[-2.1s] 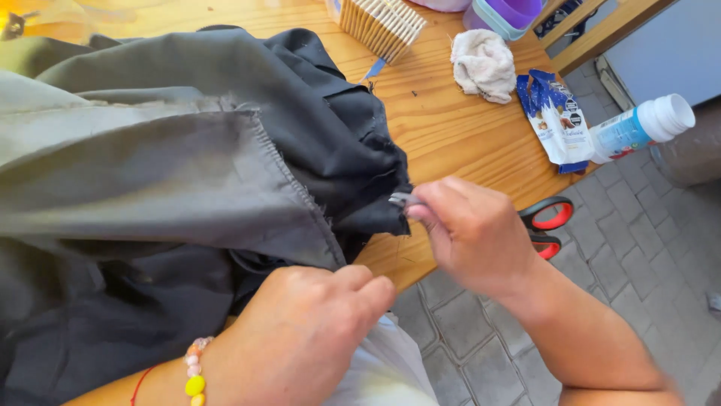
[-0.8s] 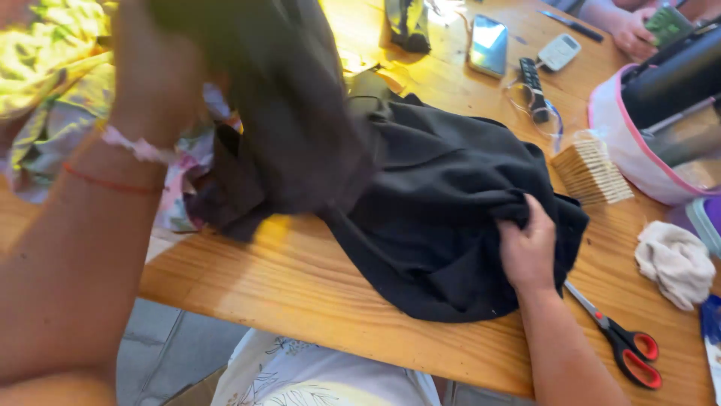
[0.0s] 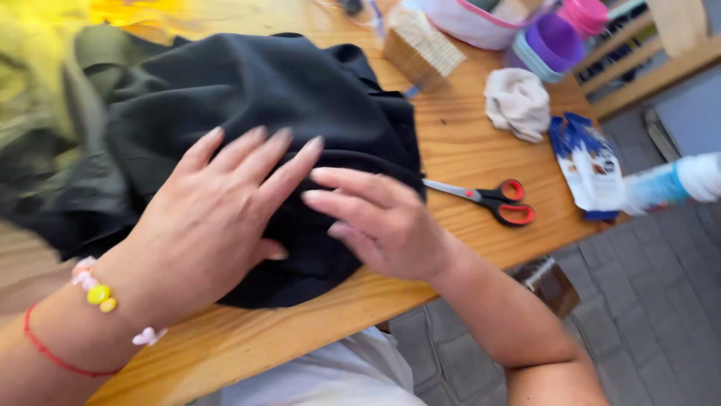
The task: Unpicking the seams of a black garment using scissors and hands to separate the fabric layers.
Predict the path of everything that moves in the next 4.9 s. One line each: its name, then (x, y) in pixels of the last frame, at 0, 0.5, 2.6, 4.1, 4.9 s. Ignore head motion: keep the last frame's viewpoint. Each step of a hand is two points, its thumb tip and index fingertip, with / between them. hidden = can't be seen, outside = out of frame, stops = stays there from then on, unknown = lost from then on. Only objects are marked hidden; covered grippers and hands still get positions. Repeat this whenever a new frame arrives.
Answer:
black garment: (270, 147) (272, 171) (289, 115) (277, 178) (288, 179)
left hand: (278, 258)/(314, 147) (140, 215)/(175, 202) (149, 123)/outside (186, 151)/(186, 138) (211, 166)/(214, 160)
right hand: (335, 225)/(313, 199) (488, 182)/(469, 168) (490, 123)/(530, 65) (328, 186)/(337, 181) (292, 204)/(286, 198)

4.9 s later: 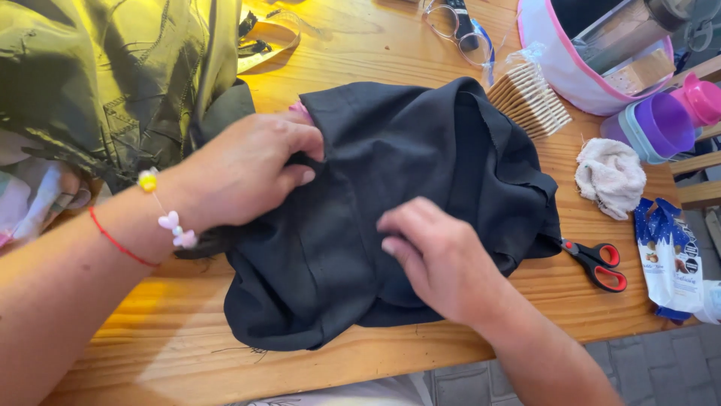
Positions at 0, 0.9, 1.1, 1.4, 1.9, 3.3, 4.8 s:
black garment: (389, 209) (398, 224) (402, 227) (409, 219) (416, 226) (403, 225) (403, 223)
red and black scissors: (582, 257) (582, 257) (582, 257) hidden hidden (563, 265) (561, 275)
left hand: (309, 176)/(313, 170) (377, 240)/(375, 239) (397, 251)/(388, 249) (391, 253)/(389, 250) (397, 247)/(400, 248) (408, 258)/(425, 246) (400, 269)/(425, 263)
right hand: (389, 236)/(383, 228) (394, 210)/(380, 201) (406, 214)/(381, 185) (561, 202)/(559, 190) (643, 245)/(648, 211) (468, 251)/(479, 271) (454, 264)/(469, 274)

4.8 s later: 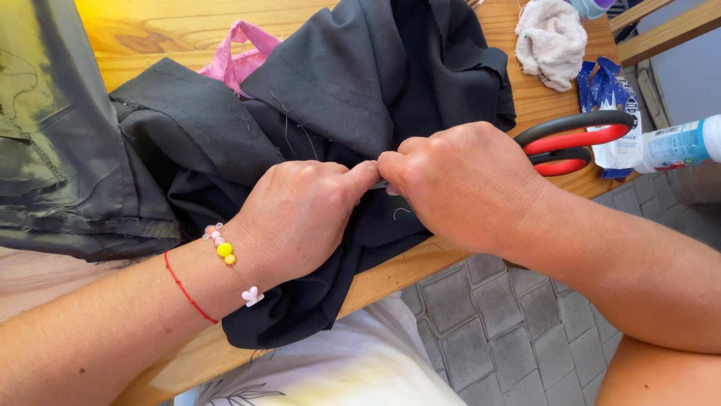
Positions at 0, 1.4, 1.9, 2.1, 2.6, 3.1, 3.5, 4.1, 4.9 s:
black garment: (327, 147) (339, 144) (339, 139) (341, 137) (340, 138) (338, 143) (336, 145) (335, 145) (339, 139)
red and black scissors: (507, 160) (439, 149) (433, 159) (435, 160) (504, 174) (490, 181) (492, 183) (497, 177) (475, 140)
left hand: (337, 200)/(363, 186) (356, 181)/(360, 165) (349, 176)/(351, 177) (349, 178)/(349, 181) (358, 203)/(346, 198) (346, 208)/(344, 207) (343, 211)/(343, 209) (349, 211)/(343, 207) (342, 170)/(352, 163)
right hand: (395, 179)/(413, 186) (392, 149)/(396, 155) (369, 165)/(374, 164) (375, 171)/(373, 161) (430, 178)/(388, 147) (405, 188)/(412, 190) (399, 188)/(415, 193) (421, 182)/(415, 182) (413, 140)/(411, 145)

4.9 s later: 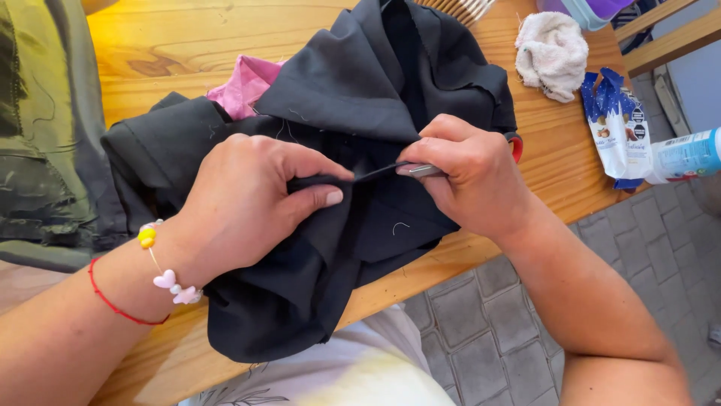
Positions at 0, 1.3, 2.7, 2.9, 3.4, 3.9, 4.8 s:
black garment: (332, 158) (329, 166) (335, 167) (332, 170) (317, 154) (325, 157) (314, 169)
red and black scissors: (462, 160) (486, 191) (451, 179) (496, 153) (473, 163) (452, 182) (490, 182)
left hand: (334, 188)/(345, 181) (347, 224)/(346, 226) (332, 203)/(335, 208) (292, 170)/(282, 186) (374, 217)/(348, 213) (361, 212)/(361, 208) (359, 232)/(348, 229)
right hand: (405, 158)/(403, 163) (401, 211)/(405, 208) (414, 191)/(389, 192) (445, 158)/(439, 162) (431, 158)/(430, 161) (401, 186)/(397, 187) (406, 210)/(410, 210)

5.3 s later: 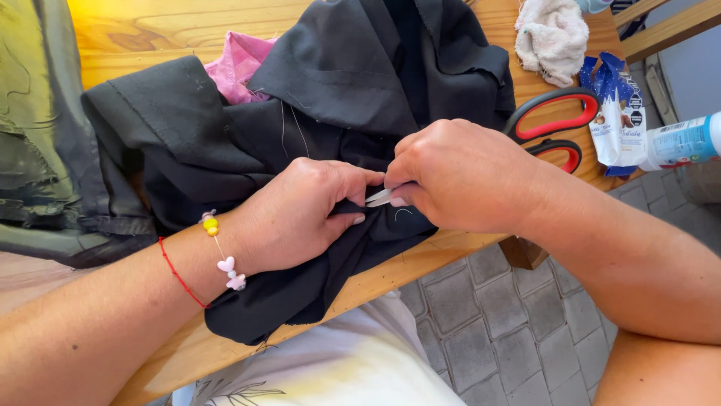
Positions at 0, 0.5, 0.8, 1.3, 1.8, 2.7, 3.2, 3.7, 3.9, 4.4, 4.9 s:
black garment: (310, 152) (311, 152) (311, 151) (310, 151) (316, 145) (326, 140) (321, 147) (318, 141) (317, 143) (312, 145) (312, 147)
red and black scissors: (490, 160) (488, 161) (488, 159) (497, 155) (442, 168) (475, 159) (484, 156) (462, 162) (506, 150) (507, 165) (506, 165)
left hand: (357, 219)/(343, 211) (357, 221)/(344, 213) (356, 221)/(344, 215) (356, 216)/(343, 212) (358, 199)/(357, 194) (387, 222)/(337, 188) (358, 179)/(351, 177) (368, 206)/(350, 194) (369, 209)/(351, 194) (370, 215)/(357, 199) (363, 217)/(355, 205)
right hand: (400, 189)/(404, 203) (399, 196)/(402, 200) (402, 197)/(406, 199) (403, 186)/(414, 183) (414, 176)/(390, 185) (415, 153)/(413, 148) (428, 153)/(423, 155) (418, 163)/(404, 166) (439, 153)/(437, 75) (418, 180)/(404, 186) (403, 188)/(429, 192)

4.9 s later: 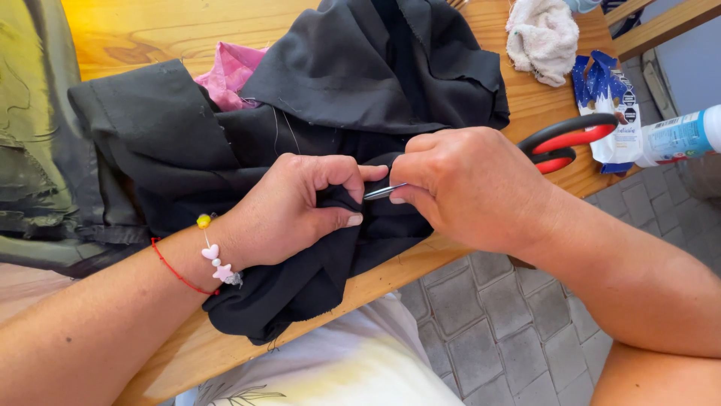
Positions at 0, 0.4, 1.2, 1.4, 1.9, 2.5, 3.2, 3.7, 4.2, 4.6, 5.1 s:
black garment: (304, 152) (302, 154) (299, 153) (299, 153) (299, 153) (301, 151) (308, 157) (306, 156) (308, 148) (324, 159) (313, 150)
red and black scissors: (496, 165) (499, 158) (503, 154) (504, 154) (503, 156) (483, 182) (462, 181) (438, 170) (433, 192) (482, 156) (673, 160)
left hand: (357, 220)/(348, 208) (358, 223)/(349, 211) (357, 226)/(353, 214) (357, 227)/(352, 215) (356, 226)/(352, 213) (360, 210)/(343, 200) (358, 227)/(352, 215) (358, 217)/(346, 208) (367, 210)/(368, 202) (313, 184)/(313, 197) (66, 73)/(69, 94)
right hand: (396, 190)/(422, 193) (390, 191)/(414, 196) (400, 194)/(402, 204) (404, 195)/(401, 205) (405, 194)/(401, 202) (399, 197)/(398, 199) (387, 210)/(390, 223) (388, 210)/(390, 186) (381, 206)/(374, 204) (429, 161)/(431, 167) (650, 67)/(653, 77)

